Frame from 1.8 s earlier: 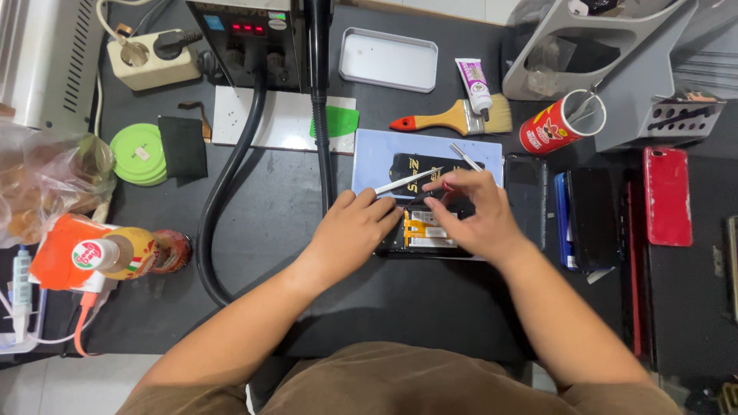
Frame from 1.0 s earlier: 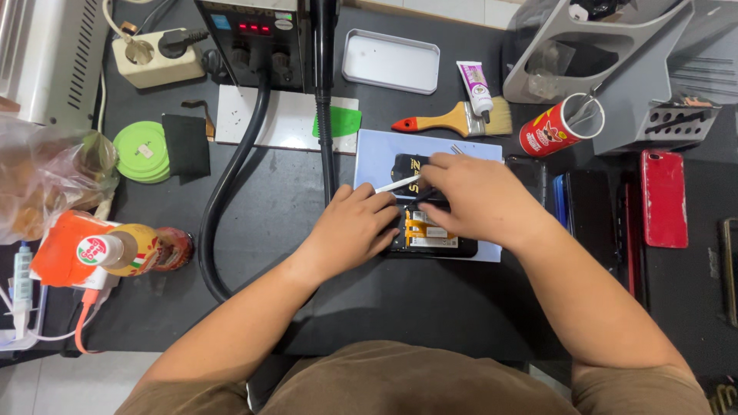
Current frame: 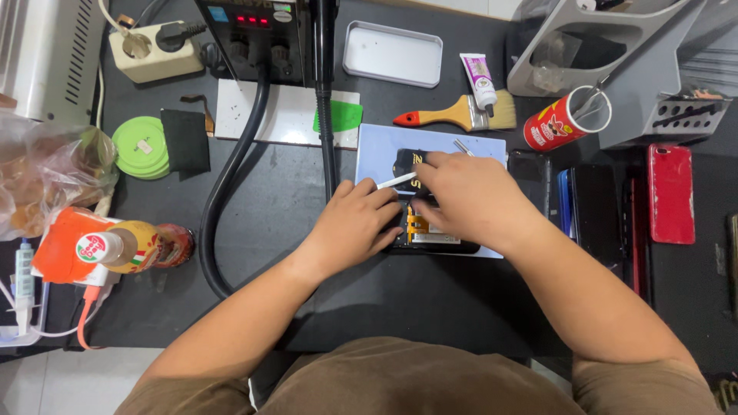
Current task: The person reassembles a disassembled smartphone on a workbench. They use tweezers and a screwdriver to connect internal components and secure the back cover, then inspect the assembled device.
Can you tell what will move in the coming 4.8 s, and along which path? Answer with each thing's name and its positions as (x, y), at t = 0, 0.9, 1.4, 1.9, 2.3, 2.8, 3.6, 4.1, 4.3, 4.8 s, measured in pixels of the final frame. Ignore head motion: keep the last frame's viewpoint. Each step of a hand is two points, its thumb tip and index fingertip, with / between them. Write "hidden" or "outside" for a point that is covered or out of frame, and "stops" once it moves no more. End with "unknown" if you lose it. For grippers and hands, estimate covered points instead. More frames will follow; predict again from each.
black screwdriver with red cap: hidden hidden (424, 194) (444, 185) (443, 186) (441, 189) (446, 188) stops
left hand: (397, 233)/(394, 212) (400, 233)/(398, 210) (399, 231)/(399, 212) (402, 217)/(394, 206) stops
right hand: (421, 206)/(431, 184) (425, 206)/(427, 192) (426, 205)/(414, 165) (440, 194)/(476, 158) (436, 198)/(471, 164) (434, 200)/(469, 169) (439, 197)/(476, 167) (438, 199)/(475, 167) (446, 195)/(486, 166) (442, 196)/(482, 170)

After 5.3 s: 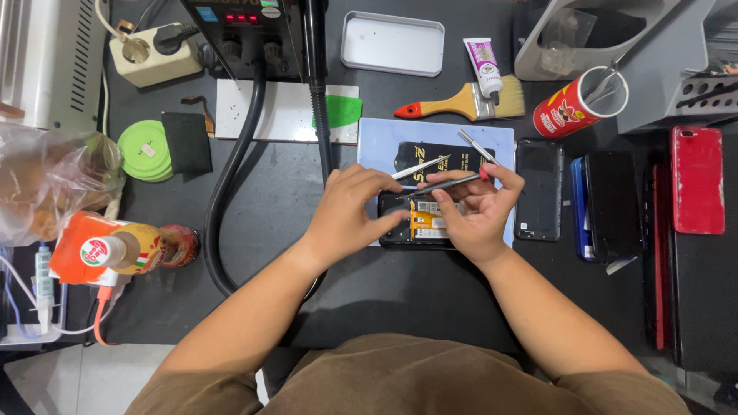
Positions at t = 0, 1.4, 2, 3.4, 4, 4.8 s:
black screwdriver with red cap: (446, 184) (420, 174) (402, 183) (400, 186) (398, 191) (396, 194)
left hand: (403, 218)/(397, 192) (388, 224)/(368, 193) stops
right hand: (437, 193)/(477, 169) (406, 187)/(435, 159) (403, 193)/(415, 171) (399, 198)/(410, 178) (392, 198)/(407, 179) (394, 202)/(405, 187)

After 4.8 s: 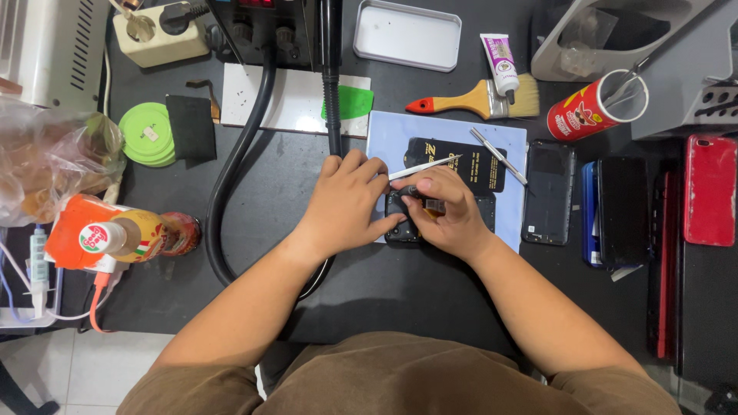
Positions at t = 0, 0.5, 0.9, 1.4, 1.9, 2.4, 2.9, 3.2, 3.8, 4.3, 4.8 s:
black screwdriver with red cap: (409, 191) (406, 194) (414, 189) (527, 152) (475, 180) (462, 178) (494, 171) stops
black smartphone body: (439, 218) (440, 219) (440, 217) (443, 219) (443, 220) (445, 219) (442, 218) (441, 218) (436, 172) (403, 167) (392, 178)
left hand: (397, 219)/(383, 187) (396, 219)/(383, 186) (397, 220)/(380, 194) (405, 228)/(405, 199) (410, 238)/(404, 205) (410, 242)/(411, 209) (412, 241)/(416, 187) (413, 243)/(419, 188) (432, 207)/(422, 152) (399, 163)/(405, 139) (387, 174)/(392, 149)
right hand: (405, 198)/(420, 185) (402, 198)/(417, 188) (406, 197)/(425, 177) (498, 160)/(571, 143) (473, 187)/(482, 180) (470, 187)/(471, 178) (463, 250)/(455, 190) (461, 246)/(453, 182) (436, 228)/(478, 157) (555, 198)/(576, 185) (561, 191)/(577, 169)

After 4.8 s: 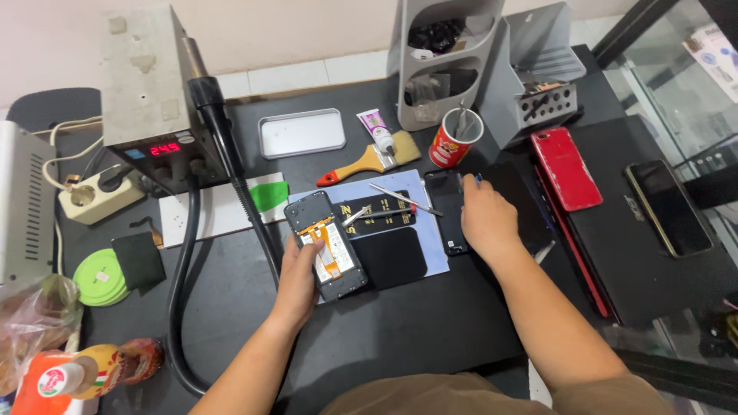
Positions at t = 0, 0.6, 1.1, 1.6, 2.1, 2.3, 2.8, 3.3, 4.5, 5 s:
black smartphone body: (326, 246) (326, 247) (317, 246) (322, 235) (321, 233) (323, 233) (327, 235) (324, 236) (317, 237) (302, 240)
black phone back cover: (450, 211) (467, 201) (433, 197) (385, 210) (318, 232) (321, 232) (325, 235) (323, 236) (317, 237) (302, 240)
left hand: (319, 243)/(319, 223) (318, 244)/(320, 222) (306, 240)/(310, 216) (298, 237)/(316, 207) (298, 234)/(316, 209) (297, 234)/(319, 210) (295, 238)/(313, 211) (306, 237)/(317, 214) (283, 237)/(326, 220) (268, 245)/(288, 219)
right hand: (465, 208)/(467, 188) (486, 189)/(485, 173) (451, 187)/(411, 183) (394, 209)/(385, 189) (312, 260)/(315, 225) (319, 265)/(315, 229) (333, 259)/(339, 225) (323, 288)/(321, 267) (359, 263)/(350, 279) (355, 267)/(346, 267)

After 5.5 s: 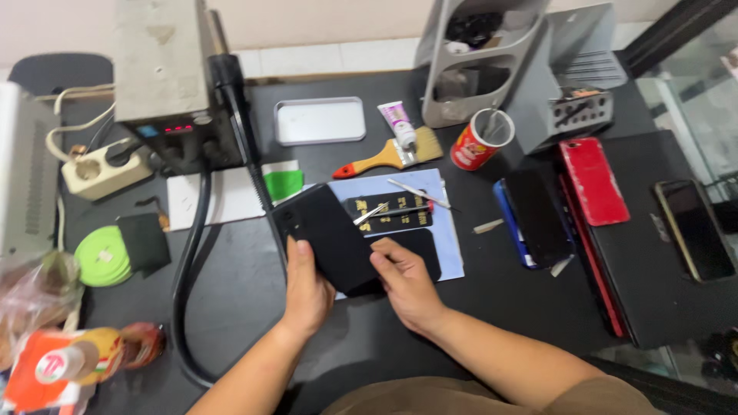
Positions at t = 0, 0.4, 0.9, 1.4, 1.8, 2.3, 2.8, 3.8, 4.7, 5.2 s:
black smartphone body: (326, 239) (349, 248) (367, 259) (374, 265) (368, 258) (357, 240) (366, 213) (367, 196) (382, 183) (358, 207)
black phone back cover: (326, 239) (349, 248) (367, 259) (374, 265) (368, 258) (357, 240) (366, 213) (367, 196) (382, 183) (358, 207)
left hand: (299, 240)/(314, 211) (321, 247)/(338, 220) (345, 255)/(364, 235) (358, 259)/(374, 237) (346, 241)/(369, 232) (327, 226)/(353, 219) (338, 222)/(356, 206) (337, 223)/(355, 209) (343, 228)/(357, 212) (331, 227)/(348, 208)
right hand: (375, 257)/(366, 255) (393, 244)/(386, 222) (389, 235)/(379, 213) (375, 226)/(367, 223) (388, 210)/(375, 217) (370, 234)/(359, 219) (392, 213)/(373, 202) (386, 217)/(374, 212) (398, 213)/(383, 203) (383, 225)/(369, 214)

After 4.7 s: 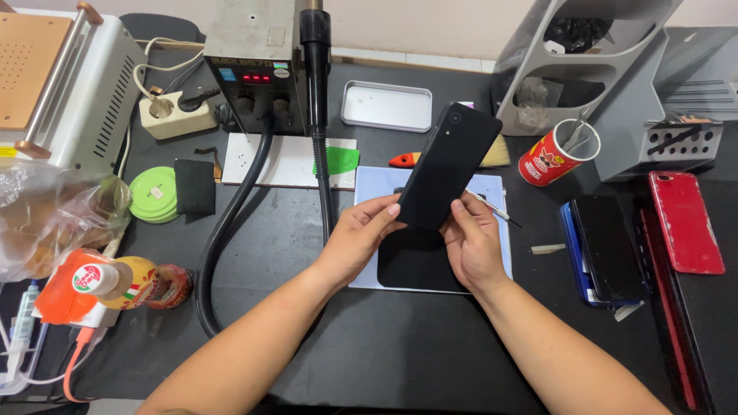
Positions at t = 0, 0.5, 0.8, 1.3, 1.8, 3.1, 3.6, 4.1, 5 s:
black smartphone body: (449, 167) (417, 188) (398, 170) (426, 154) (428, 160) (382, 217) (401, 215) (409, 220) (411, 219)
black phone back cover: (449, 167) (417, 188) (398, 170) (426, 154) (428, 160) (382, 217) (403, 213) hidden hidden
left hand: (396, 206)/(413, 195) (385, 200)/(406, 186) (369, 191)/(391, 177) (397, 208)/(409, 195) (397, 211)/(407, 193) (375, 219)/(379, 165) (389, 215)/(382, 188) (392, 212)/(391, 193) (387, 211)/(389, 194)
right hand: (458, 205)/(443, 191) (439, 214)/(426, 200) (430, 220)/(415, 207) (442, 208)/(430, 198) (425, 217)/(421, 198) (431, 232)/(404, 243) (428, 239)/(431, 221) (440, 232)/(447, 222) (450, 228)/(456, 219)

